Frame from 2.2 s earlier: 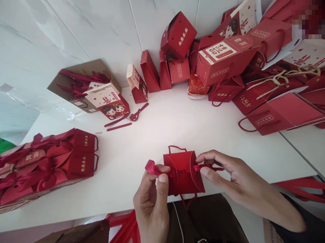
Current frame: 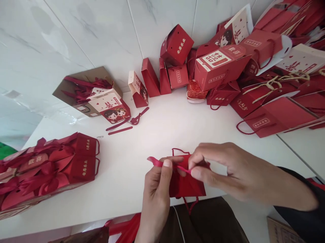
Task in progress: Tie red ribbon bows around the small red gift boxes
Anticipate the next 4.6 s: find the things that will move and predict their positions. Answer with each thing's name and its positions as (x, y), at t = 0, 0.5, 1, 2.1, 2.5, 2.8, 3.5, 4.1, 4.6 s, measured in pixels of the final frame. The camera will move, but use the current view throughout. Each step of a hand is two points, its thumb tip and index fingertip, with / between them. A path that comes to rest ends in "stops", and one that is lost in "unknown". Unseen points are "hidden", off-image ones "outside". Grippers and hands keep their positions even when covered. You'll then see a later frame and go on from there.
red satin ribbon: (178, 167) (173, 175) (180, 170) (183, 175) (183, 170) (183, 172) (169, 156) (184, 172) (185, 174)
left hand: (172, 160)/(182, 165) (176, 168)/(182, 164) (177, 169)/(179, 166) (160, 176)/(163, 173) (153, 174)/(160, 177) (149, 174)/(159, 177) (152, 141)/(154, 131) (172, 165)/(171, 176) (166, 166)/(166, 174)
right hand: (190, 169)/(193, 176) (187, 164)/(178, 166) (188, 159)/(189, 164) (208, 160)/(209, 164) (210, 157)/(211, 162) (206, 161)/(204, 162) (189, 159)/(179, 147) (197, 158)/(195, 154) (198, 158)/(198, 155)

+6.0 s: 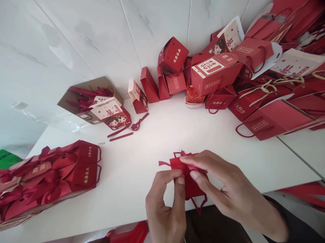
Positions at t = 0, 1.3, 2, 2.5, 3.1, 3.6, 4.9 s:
red satin ribbon: (186, 169) (185, 164) (187, 173) (185, 178) (188, 174) (187, 168) (183, 163)
left hand: (180, 177)/(181, 175) (179, 177)/(181, 162) (175, 170)/(170, 164) (181, 176)/(184, 173) (178, 170)/(185, 165) (189, 173)/(195, 163) (187, 163)/(192, 184)
right hand: (194, 170)/(182, 165) (189, 171)/(185, 175) (207, 168)/(207, 169) (191, 178)/(185, 179) (209, 174)/(214, 184) (190, 167)/(186, 170) (192, 163)/(182, 161)

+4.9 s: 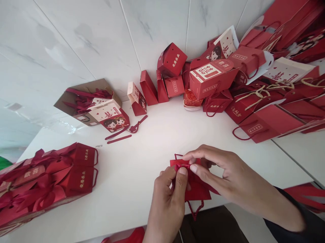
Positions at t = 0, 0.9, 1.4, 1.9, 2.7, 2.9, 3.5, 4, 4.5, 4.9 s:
red satin ribbon: (184, 166) (183, 169) (186, 172) (185, 174) (185, 173) (184, 174) (188, 177) stops
left hand: (188, 166)/(192, 187) (177, 164)/(187, 169) (183, 167)/(189, 176) (181, 178)/(188, 172) (186, 173)/(190, 168) (187, 175)/(189, 174) (182, 178)/(188, 175) (181, 174)/(178, 170) (185, 175)/(186, 177) (172, 168)/(169, 174)
right hand: (192, 166)/(182, 164) (190, 170)/(187, 169) (189, 169)/(178, 159) (189, 168)/(180, 163) (190, 168)/(180, 166) (190, 169)/(180, 168) (191, 168)/(189, 174) (192, 165)/(192, 171) (192, 166)/(188, 168) (194, 163)/(189, 167)

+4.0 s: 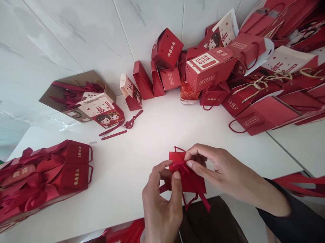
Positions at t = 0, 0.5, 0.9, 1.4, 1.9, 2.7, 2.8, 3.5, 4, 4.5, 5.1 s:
small red gift box with cord handles: (187, 173) (186, 174) (184, 172) (184, 171) (185, 171) (185, 173) (185, 173) (186, 175) (185, 175) (189, 177) (189, 180)
red satin ribbon: (183, 168) (183, 168) (182, 170) (184, 168) (190, 165) (188, 166) (187, 167) (185, 167) (186, 168) (185, 172) (182, 166)
left hand: (176, 169)/(173, 164) (179, 170)/(181, 172) (167, 163)/(164, 169) (166, 170)/(165, 166) (169, 168)/(170, 161) (173, 177)/(170, 180) (175, 177)/(172, 172) (181, 170)/(185, 175) (184, 168)/(187, 169) (183, 164)/(188, 166) (187, 163)/(192, 167)
right hand: (187, 160)/(187, 165) (187, 161)/(183, 163) (189, 158)/(184, 161) (197, 159)/(195, 160) (198, 158)/(193, 158) (198, 160)/(195, 160) (195, 164)/(189, 160) (191, 163)/(185, 162) (189, 170)/(181, 167) (191, 163)/(188, 165) (192, 174)/(187, 179)

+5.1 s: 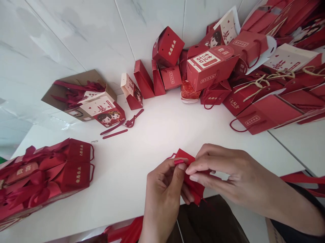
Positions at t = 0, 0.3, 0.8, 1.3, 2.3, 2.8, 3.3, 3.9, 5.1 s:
red satin ribbon: (182, 164) (189, 171) (186, 167) (184, 160) (185, 169) (182, 160) (187, 168) (185, 166) (180, 169)
left hand: (188, 161)/(193, 165) (191, 162)/(200, 169) (185, 159)/(193, 172) (190, 162)/(192, 167) (190, 171)/(198, 174) (185, 162)/(190, 182) (179, 158)/(192, 170) (177, 159)/(187, 172) (180, 170)/(181, 161)
right hand: (192, 172)/(187, 177) (192, 171)/(189, 170) (193, 177)/(187, 181) (191, 161)/(183, 152) (187, 166)/(187, 167) (190, 163)/(179, 155) (189, 163)/(189, 166) (190, 168)/(183, 162) (186, 168)/(185, 168)

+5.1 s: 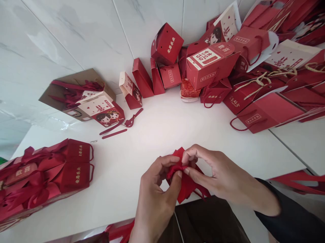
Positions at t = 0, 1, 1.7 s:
left hand: (179, 170)/(181, 161) (170, 175)/(176, 174) (162, 183)/(163, 197)
right hand: (186, 168)/(185, 168) (183, 163)/(184, 169) (192, 153)/(192, 159)

